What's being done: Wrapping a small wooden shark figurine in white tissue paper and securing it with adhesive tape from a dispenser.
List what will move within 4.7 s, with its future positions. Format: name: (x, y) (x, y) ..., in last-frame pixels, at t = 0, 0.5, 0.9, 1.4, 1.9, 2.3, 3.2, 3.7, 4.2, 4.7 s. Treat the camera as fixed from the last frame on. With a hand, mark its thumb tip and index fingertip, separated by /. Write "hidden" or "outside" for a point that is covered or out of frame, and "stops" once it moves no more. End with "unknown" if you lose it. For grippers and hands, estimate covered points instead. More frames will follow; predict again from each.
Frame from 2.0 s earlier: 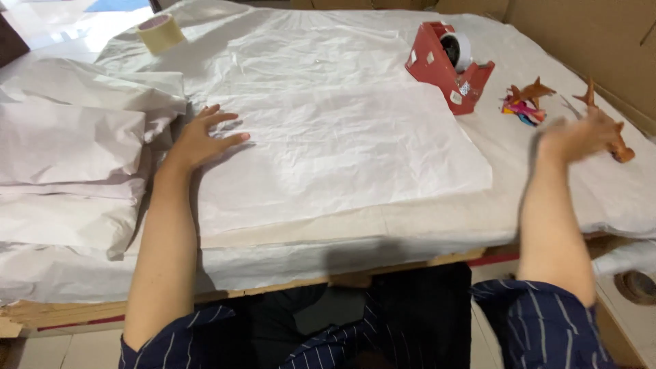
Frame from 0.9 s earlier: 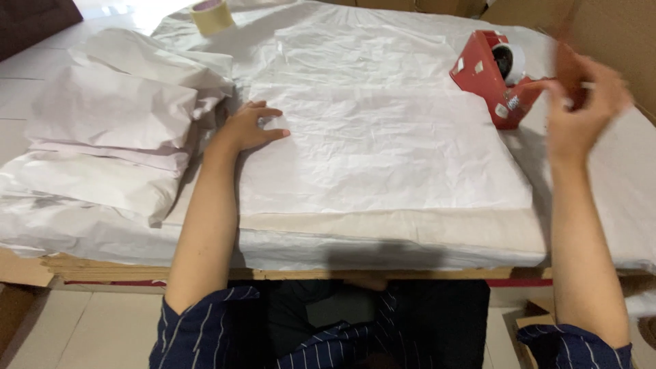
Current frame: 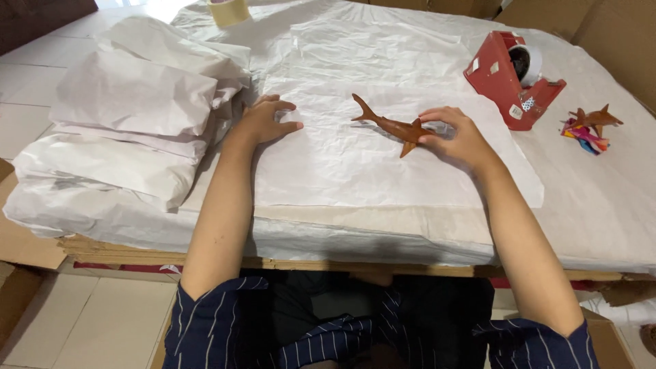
left hand: (299, 125)/(293, 109) (298, 124)/(292, 109) (297, 124)/(293, 109) (297, 123)/(293, 108) (302, 106)/(305, 94) (364, 126)/(367, 117) (359, 126)/(356, 125) (356, 133)/(367, 127) (364, 131)/(374, 115) (345, 163)/(341, 160)
right hand: (417, 144)/(418, 122) (414, 142)/(411, 125) (415, 142)/(412, 122) (413, 137)/(413, 116) (463, 119)/(463, 107) (458, 120)/(459, 110) (437, 131)/(430, 116) (434, 137)/(430, 117) (438, 130)/(439, 110) (455, 181)/(449, 165)

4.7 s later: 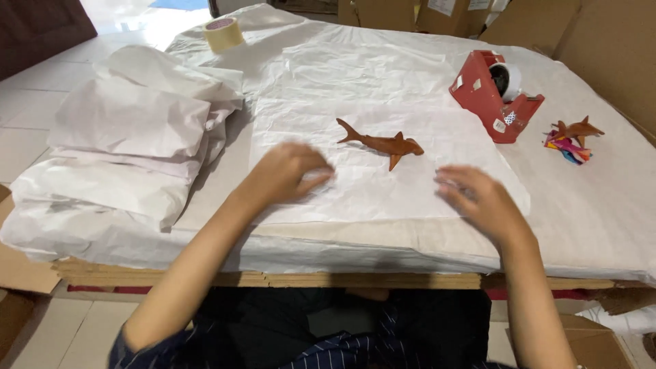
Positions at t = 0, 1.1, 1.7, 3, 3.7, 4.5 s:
left hand: (335, 177)/(331, 174) (297, 155)/(296, 152) (301, 125)/(285, 143) (295, 123)/(289, 125) (363, 145)/(358, 136) (351, 134)/(353, 127)
right hand: (442, 192)/(436, 177) (506, 185)/(496, 183) (470, 176)/(466, 170) (407, 172)/(396, 168) (415, 159)/(405, 156) (396, 160)/(404, 168)

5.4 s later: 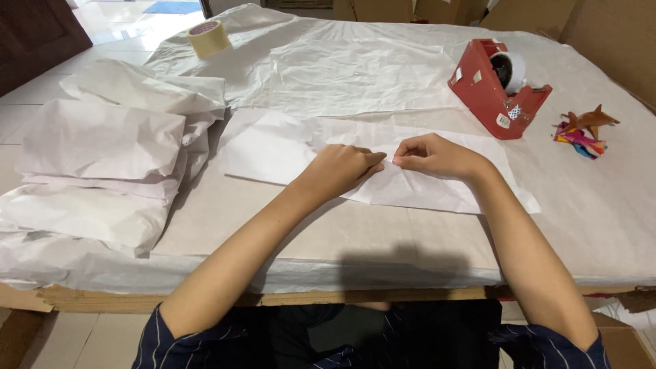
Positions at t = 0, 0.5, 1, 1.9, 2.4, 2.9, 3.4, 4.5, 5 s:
left hand: (378, 167)/(380, 161) (377, 166)/(381, 154) (381, 165)/(382, 161) (383, 165)/(387, 161) (385, 169)/(384, 166) (382, 170)/(364, 173) (321, 157)/(304, 148) (267, 144)/(266, 157) (384, 160)/(384, 143)
right hand: (396, 163)/(397, 167) (397, 161)/(395, 165) (396, 161)/(394, 168) (388, 136)/(393, 121) (388, 170)/(399, 156) (384, 174)/(387, 167) (388, 187)/(384, 186) (394, 194)/(395, 189) (395, 194)/(395, 189)

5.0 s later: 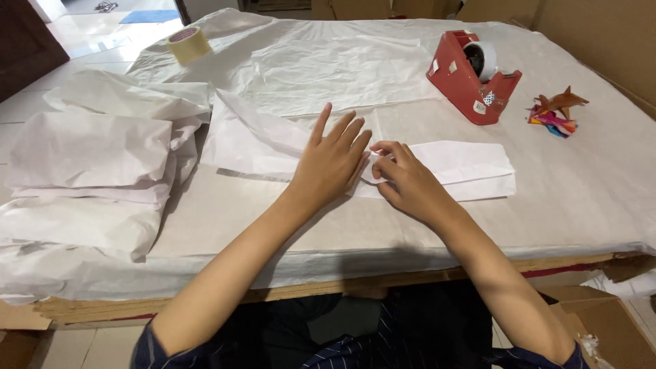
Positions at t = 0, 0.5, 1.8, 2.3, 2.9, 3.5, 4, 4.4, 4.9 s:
white tissue paper wrapping sheet: (367, 169) (377, 171) (360, 164) (364, 130) (352, 132) (356, 135) (349, 135) (352, 127) (374, 137)
left hand: (367, 151)/(366, 135) (373, 167)/(365, 145) (349, 160)/(373, 145) (347, 163)/(362, 155) (344, 133)/(337, 100) (340, 131)/(327, 120) (322, 126)/(305, 107) (375, 149)/(371, 119) (376, 179)/(387, 150)
right hand: (380, 183)/(380, 178) (418, 193)/(425, 190) (407, 221)/(386, 191) (373, 154)/(374, 135) (370, 134)/(389, 113) (378, 136)/(371, 116) (361, 138)/(349, 122) (369, 133)/(356, 126) (399, 116)/(398, 106)

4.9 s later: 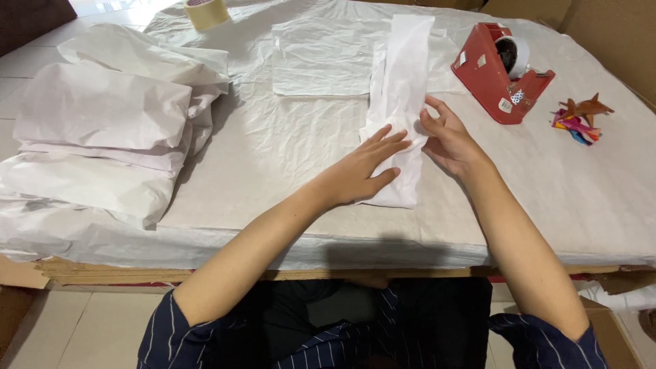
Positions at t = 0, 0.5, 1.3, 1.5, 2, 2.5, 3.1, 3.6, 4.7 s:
white tissue paper wrapping sheet: (398, 128) (397, 130) (399, 128) (401, 126) (401, 128) (395, 142) (384, 155) (392, 158) (393, 158)
left hand: (399, 172)/(412, 143) (398, 179)/(413, 150) (396, 177)/(412, 151) (398, 176)/(414, 151) (396, 177)/(413, 151) (398, 176)/(412, 150) (397, 174)/(379, 126) (398, 152)/(390, 130) (393, 143)/(392, 131)
right hand: (426, 109)/(423, 98) (397, 103)/(397, 103) (399, 91)/(404, 83) (402, 90)/(407, 79) (398, 79)/(403, 57) (417, 97)/(385, 82) (400, 156)/(385, 135) (397, 168)/(388, 143) (402, 155)/(389, 132)

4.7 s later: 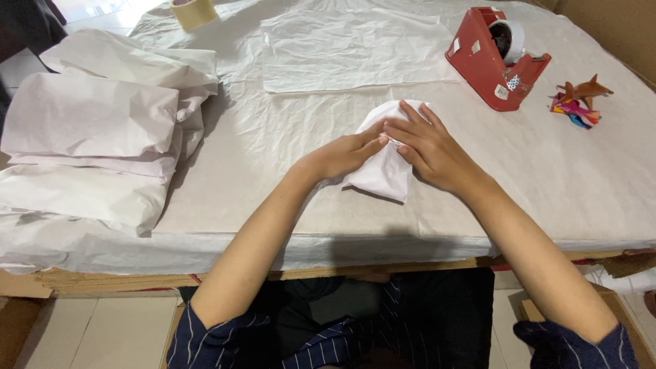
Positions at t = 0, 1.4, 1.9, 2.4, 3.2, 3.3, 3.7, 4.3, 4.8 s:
left hand: (387, 138)/(386, 124) (389, 143)/(400, 139) (389, 139)/(398, 135) stops
right hand: (397, 149)/(383, 126) (539, 44)/(542, 51) (552, 45)/(554, 48) (549, 52)/(545, 61) (550, 59)/(546, 68) (550, 60)/(544, 71) (575, 58)/(568, 82) (553, 40)/(532, 68) (542, 51)/(531, 68)

